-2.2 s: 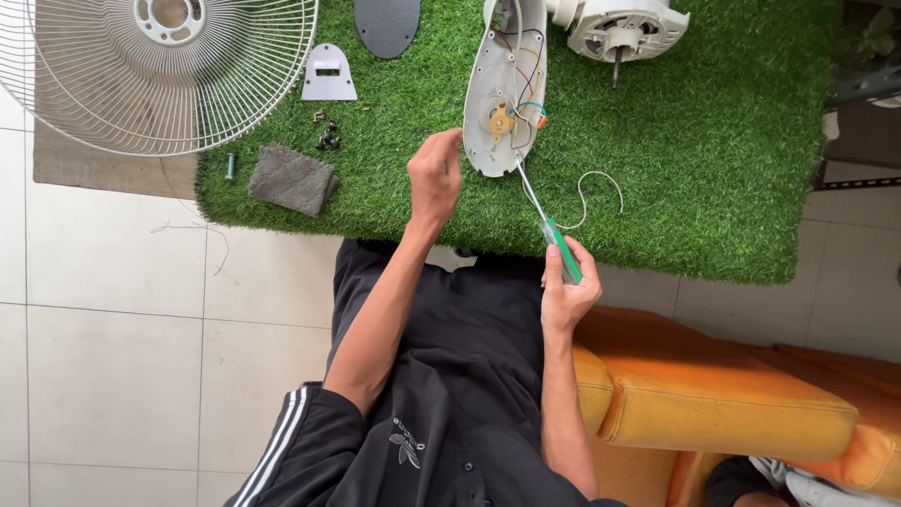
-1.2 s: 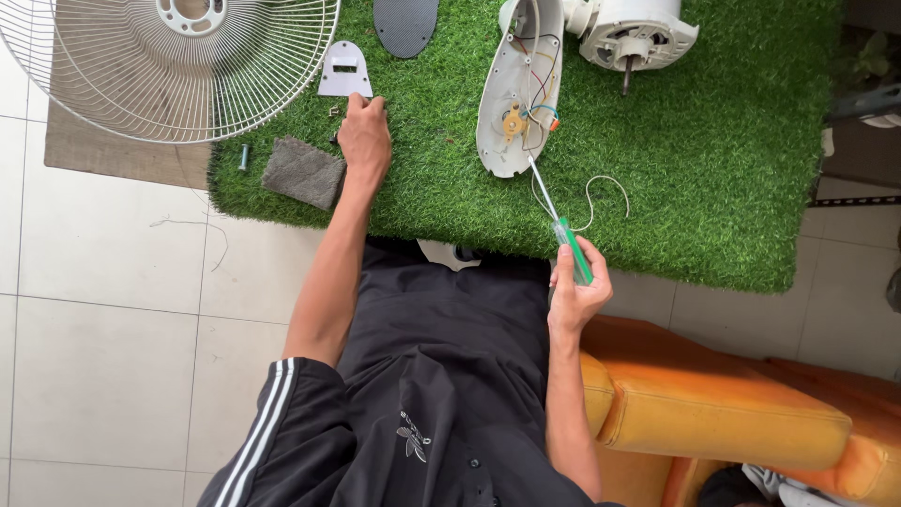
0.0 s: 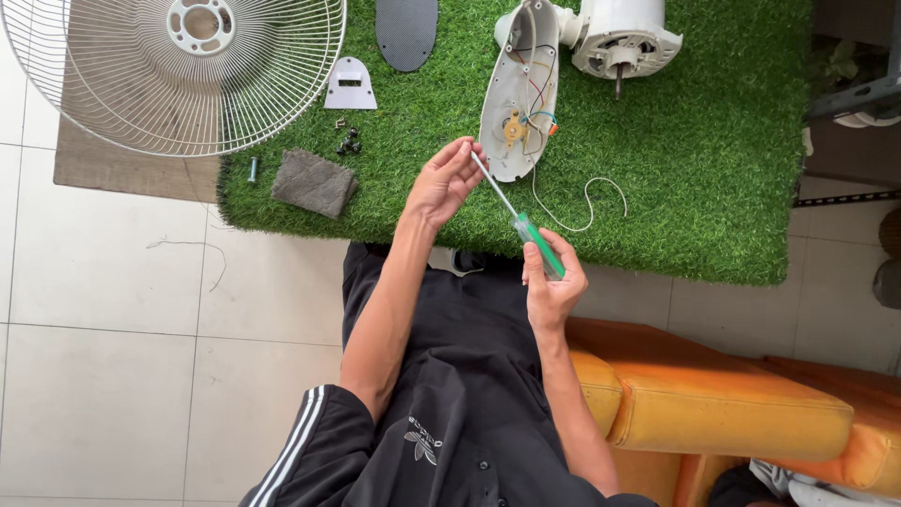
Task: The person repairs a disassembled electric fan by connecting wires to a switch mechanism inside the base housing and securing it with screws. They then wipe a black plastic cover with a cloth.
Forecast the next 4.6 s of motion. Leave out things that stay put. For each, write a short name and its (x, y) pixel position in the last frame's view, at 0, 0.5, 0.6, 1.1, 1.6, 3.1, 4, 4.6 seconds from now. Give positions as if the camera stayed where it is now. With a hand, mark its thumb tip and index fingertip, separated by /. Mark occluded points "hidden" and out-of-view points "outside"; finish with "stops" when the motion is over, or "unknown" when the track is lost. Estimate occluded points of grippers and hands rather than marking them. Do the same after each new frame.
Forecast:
green-handled screwdriver: (524, 225) (522, 227) (523, 228) (526, 229) (538, 222) (535, 170) (529, 173) (529, 175)
small metal screw: (470, 149) (471, 157) (474, 160) (480, 158) (513, 159) hidden hidden hidden
left hand: (464, 148)/(470, 140) (463, 154)/(474, 152) (465, 153)/(475, 150) (472, 157)/(480, 156) (506, 159)/(515, 159) (488, 147)/(483, 124) stops
right hand: (528, 245)/(538, 231) (528, 246)/(537, 234) (528, 247)/(536, 233) (532, 249)/(540, 236) (537, 238)/(555, 229) (531, 179)/(547, 172) (529, 197)/(553, 182) (523, 193)/(545, 180)

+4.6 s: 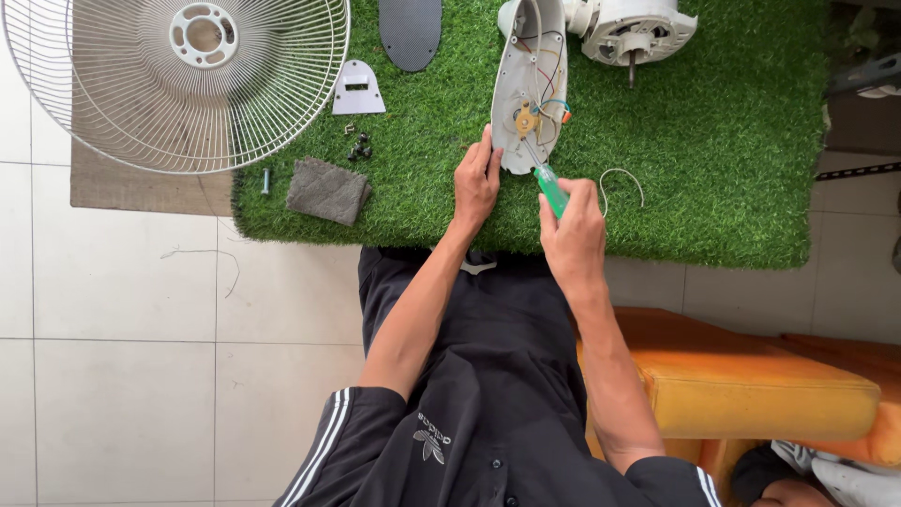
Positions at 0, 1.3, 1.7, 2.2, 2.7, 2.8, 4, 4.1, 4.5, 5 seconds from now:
green-handled screwdriver: (546, 179) (557, 176) (560, 172) (564, 171) (571, 170) (570, 169) (554, 165) (553, 165) (542, 166) (545, 165)
right hand: (541, 197)/(563, 183) (554, 186)/(574, 183) (561, 185)/(576, 171) (558, 183)/(593, 166) (578, 167)/(595, 172) (573, 170)/(596, 168) (557, 174)/(581, 172) (550, 186)/(584, 161) (557, 193)/(553, 175) (537, 176)/(559, 173)

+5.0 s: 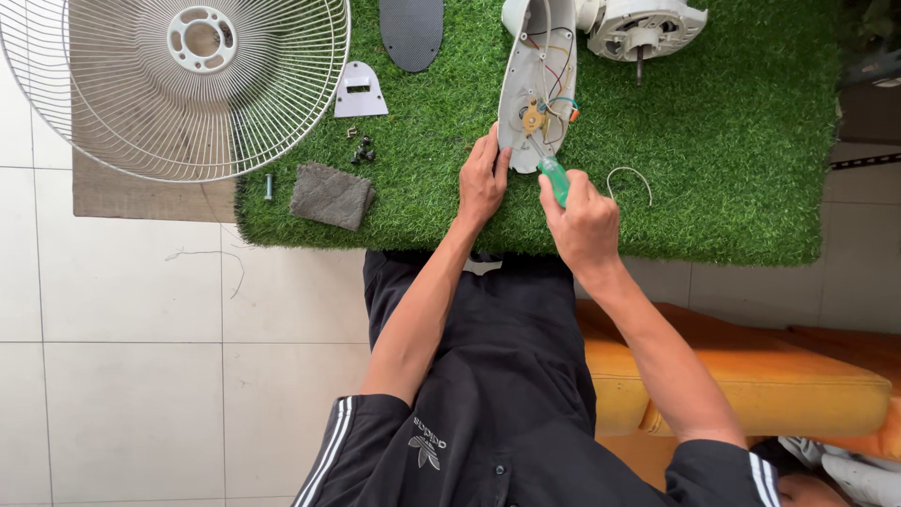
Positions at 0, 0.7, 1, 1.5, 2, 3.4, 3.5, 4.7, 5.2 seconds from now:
green-handled screwdriver: (549, 168) (552, 169) (553, 165) (546, 159) (551, 165) (620, 190) (652, 179) (623, 155) (623, 147)
left hand: (506, 148)/(496, 121) (502, 150)/(496, 124) (501, 150)/(495, 125) (502, 150)/(496, 125) (501, 149)/(494, 125) (506, 161)/(482, 132) (513, 162)/(494, 136) (554, 42)/(550, 51) (546, 88)/(551, 71)
right hand: (541, 179)/(563, 175) (551, 184)/(563, 175) (550, 170)/(568, 171) (546, 187)/(551, 171) (549, 177)/(566, 169) (635, 212)/(654, 205) (668, 203)/(682, 199) (609, 186)/(611, 179) (588, 138)/(595, 119)

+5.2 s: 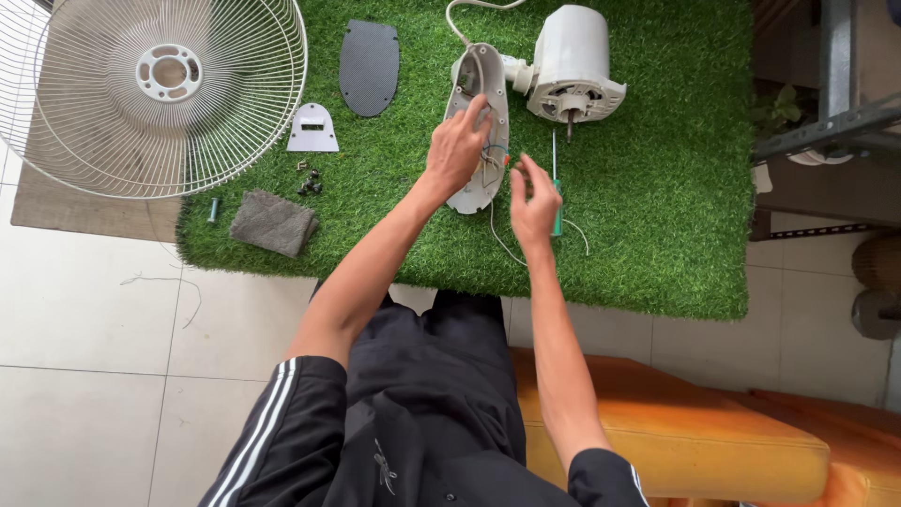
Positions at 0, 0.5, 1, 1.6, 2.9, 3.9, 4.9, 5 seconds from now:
white pull cord: (515, 258) (515, 258) (538, 251) (536, 256) (527, 228) (507, 241) stops
left hand: (478, 130)/(482, 115) (483, 163)/(488, 118) (484, 162)/(481, 135) (473, 165)/(481, 143) (469, 196)/(478, 182) (365, 207)/(364, 191) (395, 100)/(362, 61) (393, 94)/(352, 56)
right hand: (515, 174)/(521, 158) (486, 178)/(493, 162) (473, 189)/(481, 187) (476, 180)/(481, 182) (475, 214)/(473, 204) (504, 170)/(511, 161) (566, 196)/(580, 181) (563, 186)/(583, 175)

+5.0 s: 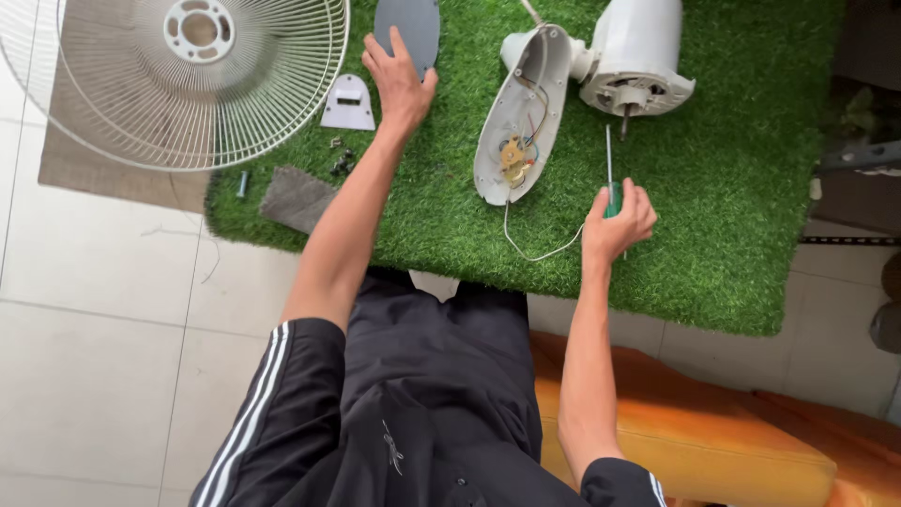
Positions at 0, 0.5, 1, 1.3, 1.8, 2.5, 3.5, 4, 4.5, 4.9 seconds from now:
black plastic cover: (407, 34) (319, 96) (164, 182) (298, 187) (519, 175) (504, 232) (519, 270) (506, 298) (494, 271) (490, 261)
gray cloth: (294, 199) (294, 199) (333, 206) (421, 156) (547, 217) (482, 244) (538, 244) (549, 234) (499, 259) (491, 248)
left hand: (429, 73)/(389, 29) (377, 150)/(293, 107) (262, 227)/(143, 171) (360, 243)/(297, 150) (532, 218)/(520, 156) (444, 221)/(514, 205) (502, 264)/(522, 242) (474, 262)/(510, 260) (451, 240)/(491, 240) (445, 231)/(493, 231)
right hand: (605, 192)/(628, 183) (380, 196)/(376, 175) (339, 204)/(329, 195) (418, 168)/(422, 139) (541, 243)/(517, 197) (477, 274)/(488, 234) (525, 282)/(551, 249) (536, 270)/(568, 235) (498, 286)/(512, 253) (482, 284)/(494, 250)

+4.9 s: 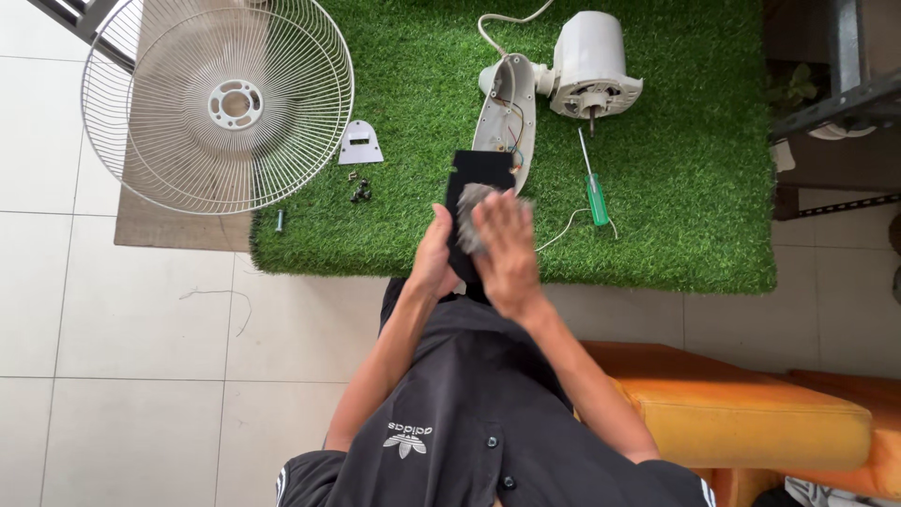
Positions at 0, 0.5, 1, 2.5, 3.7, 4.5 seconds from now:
black plastic cover: (476, 215) (478, 241) (488, 244) (484, 260) (498, 232) (488, 235)
gray cloth: (481, 217) (496, 197) (514, 177) (491, 192) (522, 164) (517, 187)
left hand: (438, 206)/(481, 202) (450, 227)/(478, 226) (468, 231)/(492, 225) (465, 227)/(495, 216) (465, 236)/(506, 222) (448, 226)/(488, 214)
right hand: (477, 246)/(479, 207) (496, 221)/(506, 181) (511, 203)/(525, 163) (484, 216)/(492, 177) (533, 177)/(531, 156) (528, 210)/(532, 178)

